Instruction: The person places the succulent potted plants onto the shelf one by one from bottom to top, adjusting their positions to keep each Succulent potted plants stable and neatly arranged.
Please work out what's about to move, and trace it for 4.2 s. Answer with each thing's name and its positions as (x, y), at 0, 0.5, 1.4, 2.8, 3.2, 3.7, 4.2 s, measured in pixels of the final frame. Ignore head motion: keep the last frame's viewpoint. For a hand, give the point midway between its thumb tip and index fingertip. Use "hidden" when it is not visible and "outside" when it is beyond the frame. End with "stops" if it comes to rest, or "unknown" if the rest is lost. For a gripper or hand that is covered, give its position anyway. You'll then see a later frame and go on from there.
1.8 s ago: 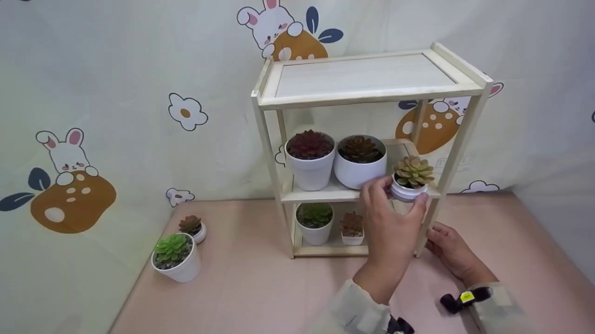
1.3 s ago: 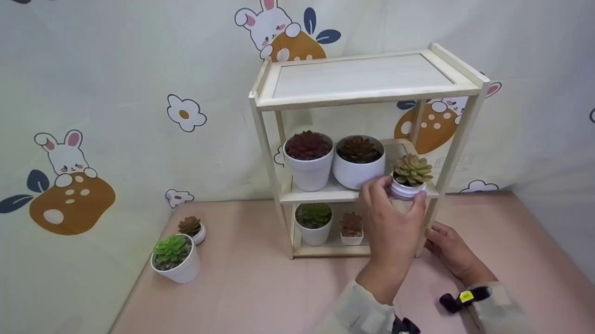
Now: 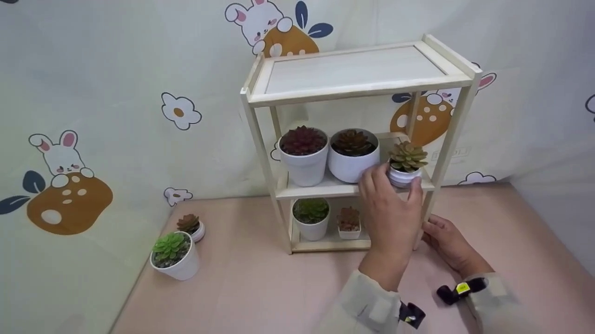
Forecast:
left hand: (400, 173) (399, 172) (398, 177) (339, 197) (298, 199) (256, 197) (211, 209)

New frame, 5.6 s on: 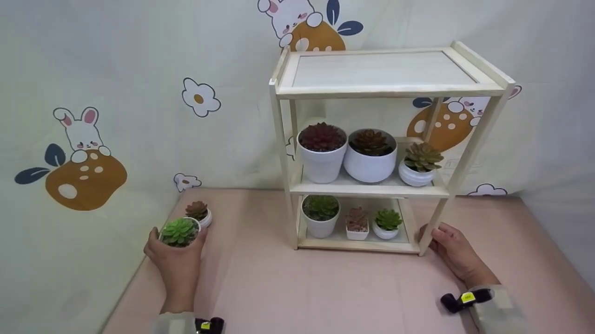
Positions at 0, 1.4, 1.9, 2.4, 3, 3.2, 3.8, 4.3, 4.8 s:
bright green succulent in tall white pot: (180, 237) (180, 236) (180, 233) (187, 229) (196, 225) (199, 223) (212, 220) (232, 220) (251, 225)
left hand: (176, 231) (179, 238) (181, 235) (188, 230) (195, 228) (198, 227) (211, 223) (231, 223) (250, 229)

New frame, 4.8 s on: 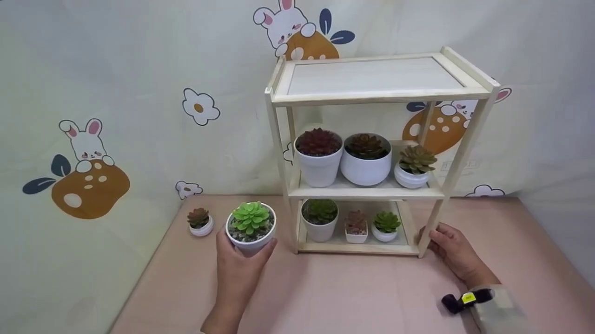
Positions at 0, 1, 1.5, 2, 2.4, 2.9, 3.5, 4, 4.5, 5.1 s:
bright green succulent in tall white pot: (251, 229) (288, 227) (305, 198) (328, 172) (361, 143) (395, 111) (422, 74) (429, 50) (437, 34) (442, 31)
left hand: (250, 234) (287, 229) (302, 202) (324, 176) (355, 147) (388, 119) (410, 83) (415, 60) (423, 45) (432, 39)

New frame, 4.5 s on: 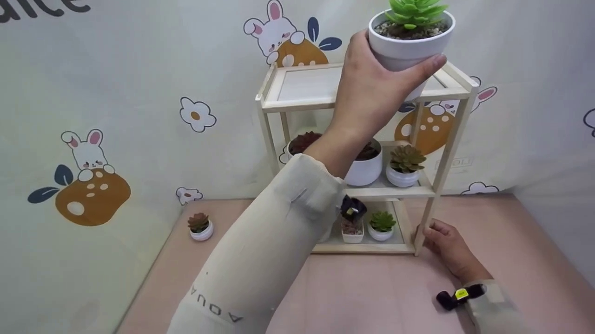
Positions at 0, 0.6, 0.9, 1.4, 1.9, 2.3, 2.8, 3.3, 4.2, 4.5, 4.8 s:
left hand: (403, 50) (412, 44) (414, 44) (414, 46) (413, 47) (413, 49) (409, 50) (398, 52) (362, 74) (347, 100) (328, 140)

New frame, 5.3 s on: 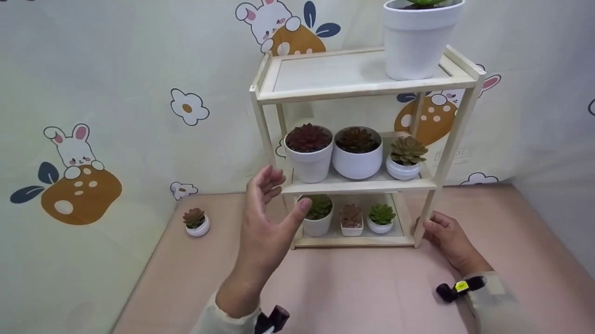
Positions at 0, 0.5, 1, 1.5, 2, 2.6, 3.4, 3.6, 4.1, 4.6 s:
left hand: (287, 185) (262, 193) (222, 187) (190, 196) (185, 213) (189, 219) (197, 221) stops

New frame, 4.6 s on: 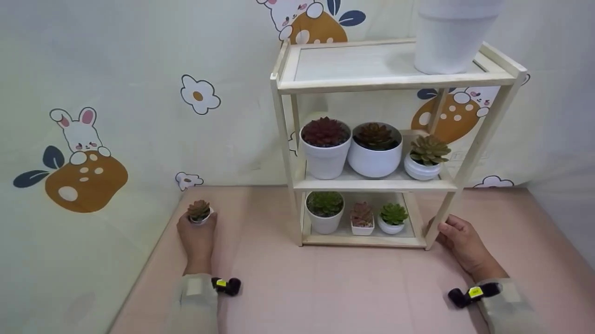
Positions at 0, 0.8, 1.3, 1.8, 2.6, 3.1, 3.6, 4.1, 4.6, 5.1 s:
pinkish succulent in small round white pot: (199, 213) (200, 208) (203, 205) (210, 196) (226, 188) (240, 184) (251, 182) (250, 168) (253, 141) (263, 113)
left hand: (201, 214) (205, 208) (208, 203) (211, 196) (226, 189) (239, 187) (252, 185) (251, 170) (256, 144) (266, 120)

